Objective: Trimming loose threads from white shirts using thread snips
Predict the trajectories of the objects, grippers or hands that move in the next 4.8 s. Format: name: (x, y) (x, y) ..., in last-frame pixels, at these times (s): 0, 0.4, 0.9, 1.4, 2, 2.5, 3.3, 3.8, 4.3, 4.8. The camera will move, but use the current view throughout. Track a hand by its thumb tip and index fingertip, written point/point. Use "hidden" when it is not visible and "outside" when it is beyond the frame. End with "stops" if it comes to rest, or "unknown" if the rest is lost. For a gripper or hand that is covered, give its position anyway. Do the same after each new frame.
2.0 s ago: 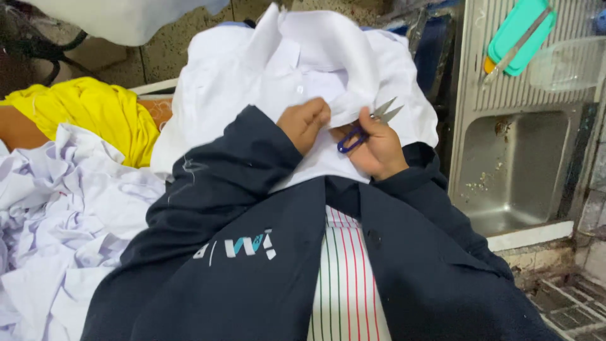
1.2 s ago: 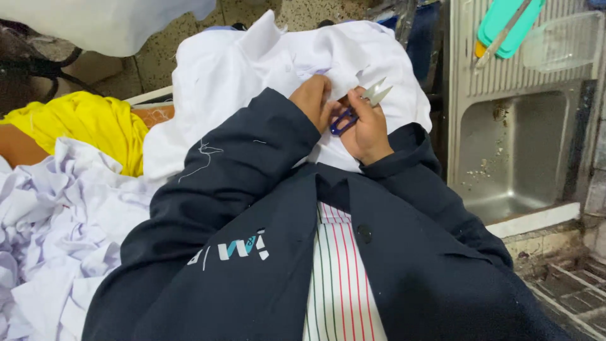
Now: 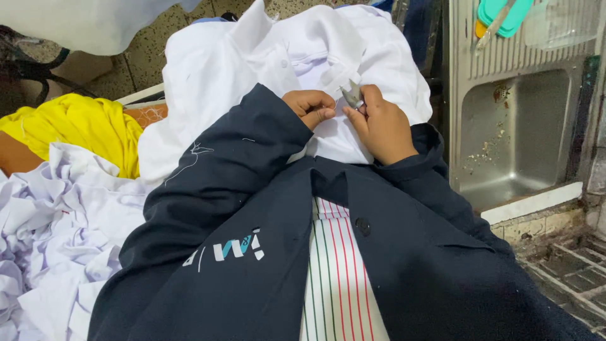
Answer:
white collared shirt: (294, 68) (294, 66) (308, 82) (309, 88) (330, 67) (328, 68) (325, 63) (311, 71) (309, 74) (303, 79)
purple-handled thread snips: (359, 102) (355, 108) (367, 104) (373, 101) (378, 80) (360, 89) (363, 92) (371, 92) (331, 96) (322, 115)
left hand: (334, 106)/(336, 109) (334, 108)/(334, 111) (300, 56)/(301, 58) (309, 77)/(312, 54) (356, 92)/(351, 66) (336, 77)/(333, 77) (339, 89)/(334, 87) (282, 29)/(276, 29) (296, 125)/(298, 98) (285, 93)/(283, 89)
right hand: (348, 108)/(361, 95) (347, 113)/(359, 101) (354, 109)/(367, 99) (357, 101)/(369, 105) (354, 89)/(364, 75) (348, 97)/(346, 77) (352, 105)/(373, 93) (357, 96)/(375, 97) (344, 96)/(315, 76) (329, 118)/(300, 86)

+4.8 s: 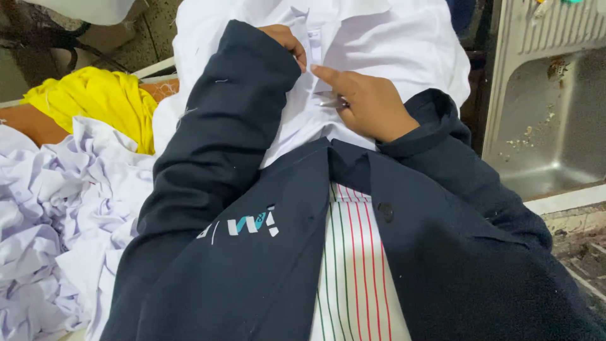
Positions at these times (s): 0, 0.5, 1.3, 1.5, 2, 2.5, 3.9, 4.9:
white collared shirt: (322, 57) (317, 60) (320, 63) (318, 61) (320, 71) (322, 65) (324, 39) (305, 59)
purple-handled thread snips: (339, 100) (343, 68) (338, 82) (329, 88) (351, 75) (379, 50) (317, 58) (329, 56)
left hand: (303, 71)/(301, 66) (312, 105)/(309, 89) (306, 78)/(304, 70) (298, 80)/(299, 63) (291, 53)/(281, 50) (296, 36)/(286, 17) (293, 60)/(292, 65) (295, 51)/(290, 56)
right hand: (346, 103)/(316, 67) (345, 75)/(337, 61) (330, 93)/(336, 79) (319, 102)/(334, 90) (351, 79)/(348, 78) (352, 51)/(372, 11) (303, 82)/(302, 67) (305, 64)/(310, 55)

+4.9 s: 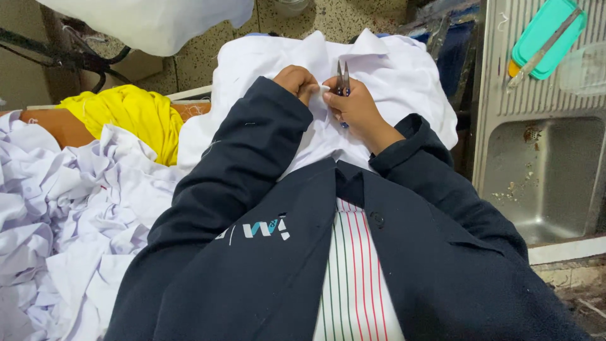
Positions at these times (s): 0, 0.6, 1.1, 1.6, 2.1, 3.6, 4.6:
purple-handled thread snips: (344, 90) (329, 95) (325, 90) (320, 86) (317, 88) (301, 96) (316, 97)
left hand: (317, 82)/(312, 86) (310, 77)/(311, 82) (309, 78)/(308, 82) (307, 77)/(306, 82) (310, 76)/(307, 83) (287, 88)/(287, 99) (296, 105)/(295, 110)
right hand: (323, 94)/(328, 88) (329, 108)/(342, 95) (330, 103)/(338, 95) (335, 102)/(334, 94) (333, 101)/(332, 97) (296, 102)/(285, 76) (306, 106)/(315, 99)

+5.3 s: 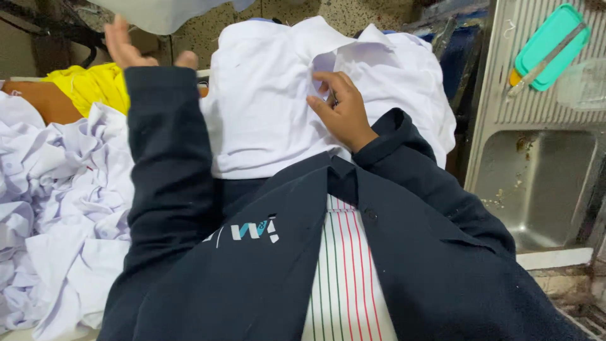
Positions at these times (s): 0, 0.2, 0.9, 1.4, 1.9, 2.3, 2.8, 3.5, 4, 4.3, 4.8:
white collared shirt: (317, 90) (320, 87) (315, 85) (319, 88) (319, 91) (315, 88) (333, 86) (329, 81) (332, 77) stops
purple-handled thread snips: (332, 97) (340, 84) (343, 81) (345, 84) (338, 107) (318, 117) (310, 129) (315, 118) (378, 63) (390, 39) (394, 32)
left hand: (168, 48)/(137, 25) (272, 68)/(268, 52) (233, 6)/outside (290, 47)/(302, 30) (312, 59)/(312, 64) outside (349, 45)/(349, 45) (340, 42)/(339, 11) outside/(325, 0) (314, 7)/(313, 12) (328, 49)/(342, 29)
right hand: (312, 97)/(316, 76) (316, 86)/(323, 66) (328, 84)/(334, 78) (336, 103)/(335, 92) (332, 122)/(326, 114) (326, 131)/(310, 111) (319, 135)/(306, 119) (323, 132)/(307, 118) (364, 67)/(365, 48) (369, 57)/(379, 37) (376, 55)/(385, 32)

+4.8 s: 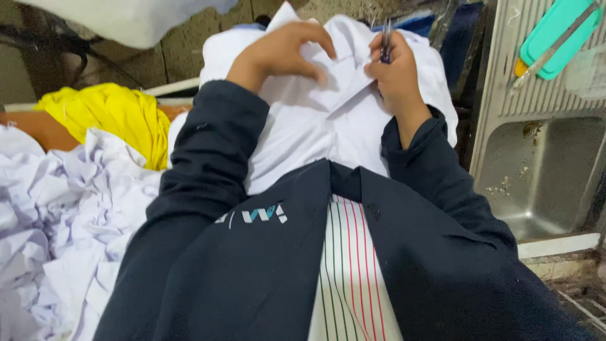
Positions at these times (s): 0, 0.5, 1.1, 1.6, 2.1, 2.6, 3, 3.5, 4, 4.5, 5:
white collared shirt: (324, 95) (329, 83) (284, 105) (287, 104) (282, 112) (273, 109) (268, 109) (273, 107) (260, 127) (258, 122) (256, 121)
purple-handled thread snips: (385, 47) (455, 83) (380, 110) (366, 135) (307, 155) (291, 141) (296, 134) (310, 136) (341, 137) (337, 150) (336, 147)
left hand: (316, 72)/(330, 49) (244, 43)/(259, 45) (263, 164)/(267, 137) (287, 131)/(286, 129) (288, 160)/(285, 159) (290, 164)/(284, 162) (286, 163)/(280, 163) (272, 139)/(269, 143) (274, 156)/(271, 157) (299, 140)/(294, 143) (275, 138)/(283, 147)
right hand: (368, 71)/(376, 48) (423, 70)/(443, 71) (350, 117)/(364, 109) (357, 142)/(356, 131) (309, 164)/(321, 154) (306, 152)/(311, 152) (286, 146)/(301, 128) (289, 140)/(302, 139) (314, 142)/(319, 136) (320, 152)/(321, 146) (320, 150)/(332, 147)

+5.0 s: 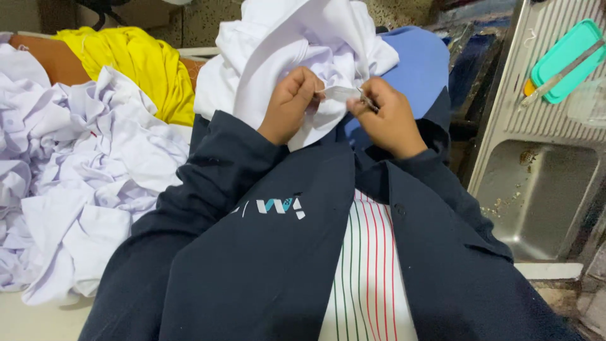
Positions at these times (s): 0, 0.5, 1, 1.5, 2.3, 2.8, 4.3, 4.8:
purple-handled thread snips: (367, 101) (343, 101) (369, 89) (368, 91) (351, 98) (364, 89) (381, 87) (376, 90)
left hand: (311, 78)/(316, 92) (324, 104)/(321, 97) (323, 89)/(316, 77) (319, 86)/(316, 98) (328, 115)/(322, 122) (317, 78)/(307, 93) (348, 102)/(340, 91) (338, 84)/(334, 87)
right hand: (351, 101)/(362, 103) (343, 114)/(353, 96) (350, 95)/(365, 79) (353, 96)/(358, 91) (346, 108)/(355, 90) (351, 97)/(356, 83) (348, 102)/(368, 91) (351, 103)/(362, 87)

